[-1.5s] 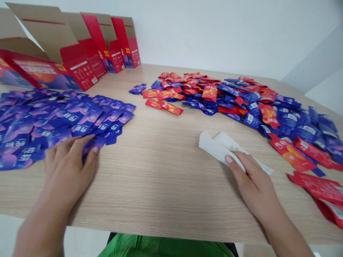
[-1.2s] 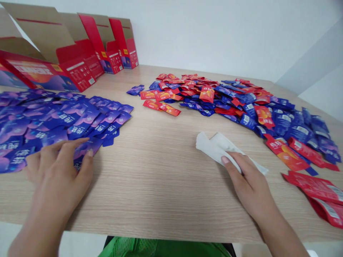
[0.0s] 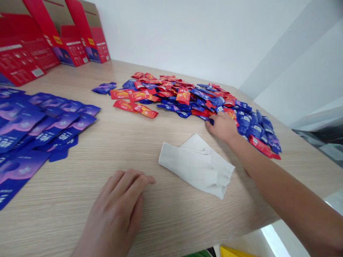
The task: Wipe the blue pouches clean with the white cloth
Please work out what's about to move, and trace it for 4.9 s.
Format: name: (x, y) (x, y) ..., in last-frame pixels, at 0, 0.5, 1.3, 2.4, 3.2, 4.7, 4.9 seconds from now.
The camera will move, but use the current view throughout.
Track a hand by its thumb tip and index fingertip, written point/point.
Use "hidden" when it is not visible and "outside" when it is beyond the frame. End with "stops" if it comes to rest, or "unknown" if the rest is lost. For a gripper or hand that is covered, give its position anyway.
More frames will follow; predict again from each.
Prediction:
white cloth: (197, 166) (197, 166) (197, 166) (196, 160) (198, 156) (197, 156) (192, 149)
blue pouch: (211, 121) (202, 123) (209, 124) (137, 178) (148, 200) (180, 171) (179, 171)
left hand: (141, 188)/(155, 184) (142, 191)/(158, 190) (142, 191)/(158, 191) (125, 180)/(118, 161) (132, 208)/(158, 192) (162, 203)/(164, 178) (162, 204)/(163, 180)
right hand: (207, 121)/(210, 121) (200, 126)/(203, 124) (216, 129)/(212, 124) (191, 179)/(188, 166) (195, 170)/(193, 164) (205, 170)/(198, 156) (197, 174)/(191, 149)

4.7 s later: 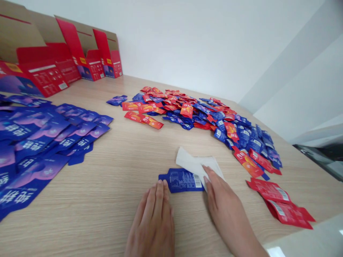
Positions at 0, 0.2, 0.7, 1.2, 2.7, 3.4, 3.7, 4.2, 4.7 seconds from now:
white cloth: (200, 166) (195, 159) (209, 167) (215, 172) (190, 179) (220, 173) (187, 174) (190, 173) (195, 168)
blue pouch: (183, 181) (182, 180) (186, 180) (188, 184) hidden (180, 175) (179, 176) (176, 178) (173, 180)
right hand: (207, 181)/(201, 167) (199, 184)/(195, 160) (212, 183)/(204, 166) (206, 181)/(200, 171) (175, 186)/(166, 174) (204, 175)/(202, 163) (177, 182)/(168, 171) (180, 179)/(171, 168) (183, 175)/(176, 165)

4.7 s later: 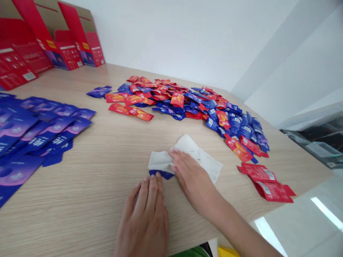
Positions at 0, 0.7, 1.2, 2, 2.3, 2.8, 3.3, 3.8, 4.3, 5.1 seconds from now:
white cloth: (186, 158) (195, 157) (209, 154) (200, 151) (197, 151) (177, 156) (195, 160) (194, 155) (194, 155) (174, 159)
blue pouch: (165, 172) (169, 164) (173, 160) (171, 158) (170, 159) (162, 166) (161, 167) (162, 165) (163, 165) (157, 171)
left hand: (160, 207)/(161, 182) (161, 208)/(162, 182) (163, 182)/(159, 162) (157, 169)/(156, 156) (156, 201)/(161, 173) (146, 219)/(159, 181) (146, 211)/(155, 180) (144, 212)/(154, 180) (146, 209)/(156, 178) (150, 208)/(161, 179)
right hand: (175, 166)/(167, 157) (183, 161)/(176, 149) (198, 150)/(194, 154) (198, 151)/(196, 159) (195, 152)/(193, 160) (180, 162)/(175, 162) (182, 162)/(178, 154) (181, 157)/(177, 149) (179, 159)/(175, 149) (167, 173)/(157, 164)

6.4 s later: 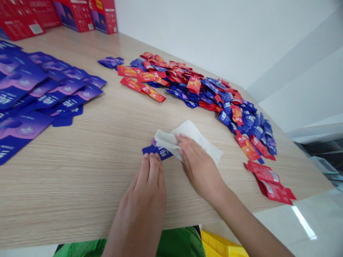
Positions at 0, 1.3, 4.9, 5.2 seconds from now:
white cloth: (188, 143) (171, 142) (199, 141) (199, 141)
right hand: (181, 152)/(171, 144) (167, 160)/(153, 152) (244, 125)/(251, 123) (248, 125)/(255, 123)

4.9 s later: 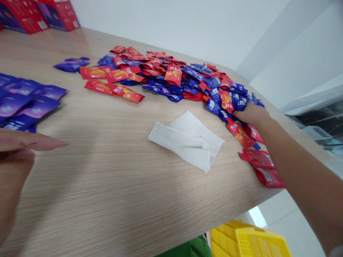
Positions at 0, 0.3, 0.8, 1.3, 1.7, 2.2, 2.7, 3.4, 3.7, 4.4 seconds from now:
white cloth: (188, 140) (188, 140) (188, 140) (188, 140) (188, 140) (188, 140) (193, 131) (202, 128) (201, 137) (197, 113)
blue pouch: hidden (251, 101) (265, 86) (144, 159) (121, 160) (121, 166) (137, 167) (127, 162) (133, 162) (141, 161)
blue pouch: hidden (245, 105) (255, 110) (168, 201) (170, 173) (186, 167) (186, 167) (186, 167) (182, 161) (181, 125)
right hand: (234, 111)/(242, 107) (239, 110)/(246, 106) (260, 89)/(257, 94) (138, 174)/(143, 166) (166, 151)/(156, 146) (190, 143)/(183, 134) (195, 147)/(191, 133) (207, 135)/(205, 130) (182, 166)/(178, 149) (190, 129)/(181, 126)

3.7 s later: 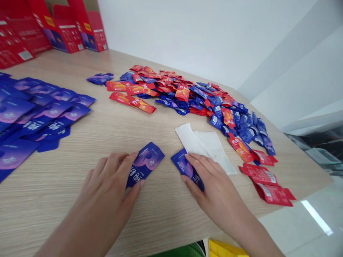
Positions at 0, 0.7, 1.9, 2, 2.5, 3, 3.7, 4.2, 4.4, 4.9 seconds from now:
white cloth: (205, 148) (202, 127) (204, 133) (207, 139) (201, 145) (199, 152) (195, 156) (213, 152) (188, 164) (184, 165)
blue pouch: (145, 164) (151, 164) (174, 163) (175, 162) (174, 164) (173, 164) (174, 167) (183, 164) (158, 169) hidden
blue pouch: (187, 168) (188, 136) (169, 113) stops
left hand: (140, 176)/(139, 157) (141, 177)/(145, 156) (141, 200)/(157, 171) (143, 211)/(156, 178) (161, 211)/(165, 179) (163, 210)/(168, 178) (162, 206)/(169, 180) (165, 206)/(170, 180) (164, 205)/(168, 181) (163, 202)/(168, 180)
right hand: (187, 173)/(184, 157) (195, 139)/(187, 137) (211, 147)/(202, 138) (215, 146)/(206, 138) (201, 166)/(182, 150) (197, 173)/(181, 157) (199, 173)/(188, 147) (202, 169)/(196, 145) (186, 185)/(169, 161) (183, 185)/(169, 161)

